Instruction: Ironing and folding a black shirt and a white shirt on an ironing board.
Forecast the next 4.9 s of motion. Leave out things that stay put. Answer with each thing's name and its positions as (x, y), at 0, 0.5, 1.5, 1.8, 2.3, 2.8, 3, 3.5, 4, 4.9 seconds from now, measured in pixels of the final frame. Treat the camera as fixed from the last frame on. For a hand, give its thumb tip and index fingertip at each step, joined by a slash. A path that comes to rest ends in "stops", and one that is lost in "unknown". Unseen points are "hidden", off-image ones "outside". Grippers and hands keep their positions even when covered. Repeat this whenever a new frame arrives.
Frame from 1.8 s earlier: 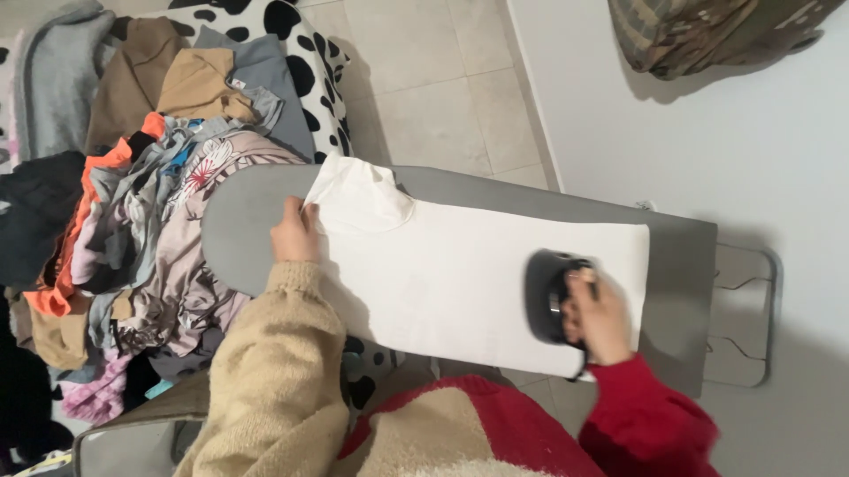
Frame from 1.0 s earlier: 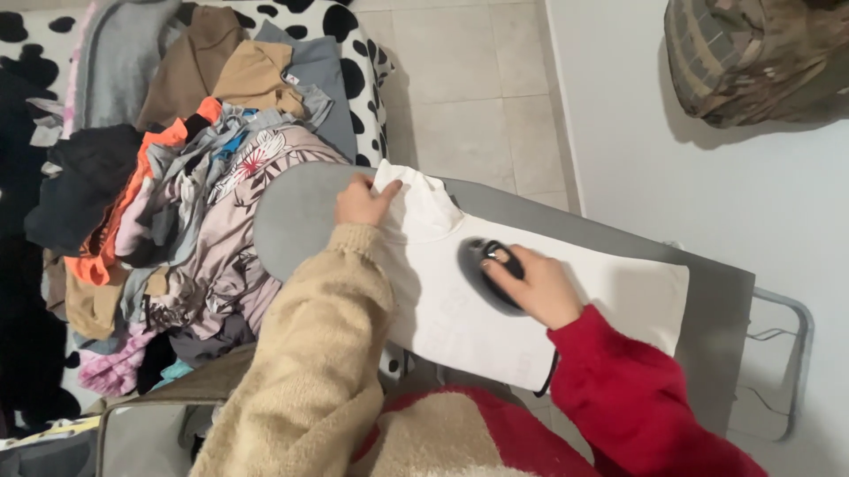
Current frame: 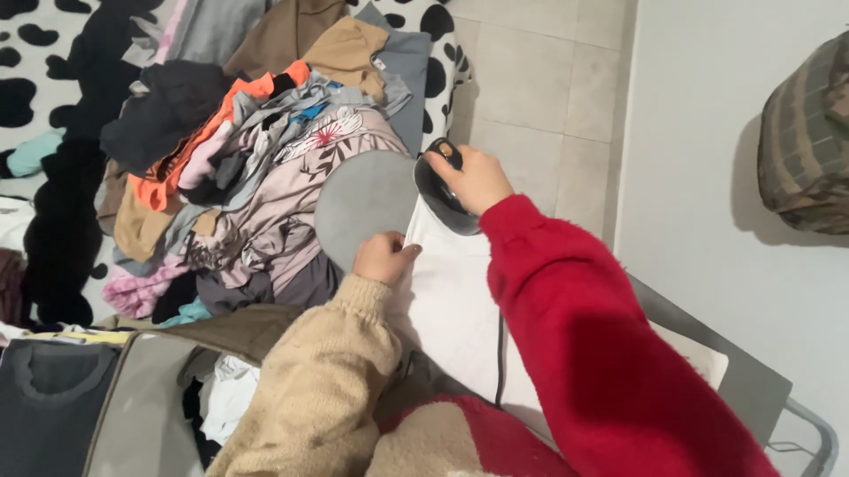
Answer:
black iron: (448, 188) (443, 241) (591, 336) (725, 454) (766, 445) (798, 462) stops
white shirt: (488, 325) (511, 327) (535, 327) (526, 331) (516, 327) (529, 340) (539, 342) (555, 312) (545, 342) (538, 347)
left hand: (420, 251)/(405, 256) (406, 275)/(398, 272) (412, 277)/(399, 274) (409, 239)/(397, 236) (433, 205)/(415, 200) (433, 201)/(410, 197) (446, 185)/(442, 183) (493, 107)/(497, 103) (419, 219)/(426, 208) (430, 188)/(425, 179)
right hand: (431, 156)/(452, 167) (429, 247)/(442, 228) (590, 316)/(601, 316) (725, 444)/(736, 454) (781, 426)/(776, 440) (679, 362)/(688, 332) (700, 373)/(712, 372) (761, 324)/(769, 316) (689, 419)/(691, 412) (720, 384)/(713, 379)

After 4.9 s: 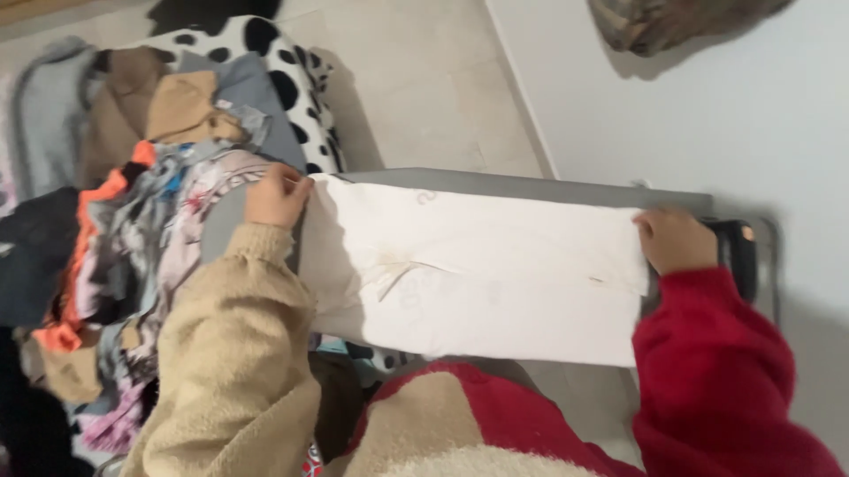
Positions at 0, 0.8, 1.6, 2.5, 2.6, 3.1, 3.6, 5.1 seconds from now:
white shirt: (478, 276) (482, 273) (480, 265) (486, 261) (485, 258) (469, 250) (459, 255) (487, 254)
left hand: (310, 189)/(302, 183) (320, 188)/(310, 171) (332, 174)/(323, 168) (318, 236)/(312, 221) (324, 262)/(321, 253) (311, 292)/(309, 280) (333, 239)/(327, 231) (336, 171)/(335, 155)
right hand: (643, 223)/(638, 222) (630, 212)/(629, 210) (639, 199)/(644, 200) (462, 258)/(452, 233) (420, 271)/(400, 255) (407, 287)/(405, 279) (354, 278)/(351, 268) (417, 266)/(402, 245)

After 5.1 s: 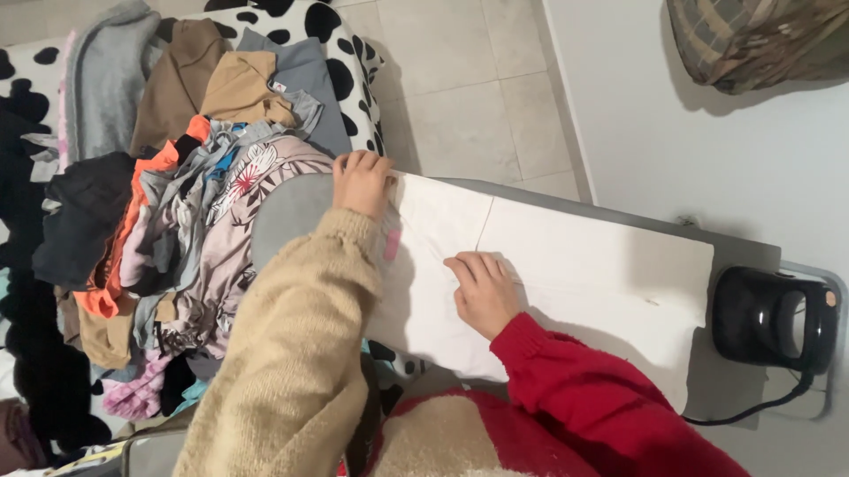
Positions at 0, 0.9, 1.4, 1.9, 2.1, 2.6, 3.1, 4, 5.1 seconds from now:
white shirt: (541, 289) (540, 299) (540, 299) (524, 305) (532, 331) (542, 348) (540, 318) (530, 284) (515, 270)
left hand: (388, 178)/(389, 162) (431, 231)/(416, 181) (345, 357)/(337, 333) (366, 377)/(358, 357) (362, 380)/(363, 377) (349, 370)/(362, 367) (331, 261)/(337, 243) (357, 297)/(353, 303) (419, 325)/(400, 279)
right hand: (461, 288)/(449, 265) (455, 273)/(490, 208) (647, 446)/(642, 443) (625, 411)/(630, 401) (636, 435)/(630, 413) (693, 431)/(676, 427) (692, 365)/(691, 350) (664, 374)/(666, 374) (583, 327)/(622, 294)

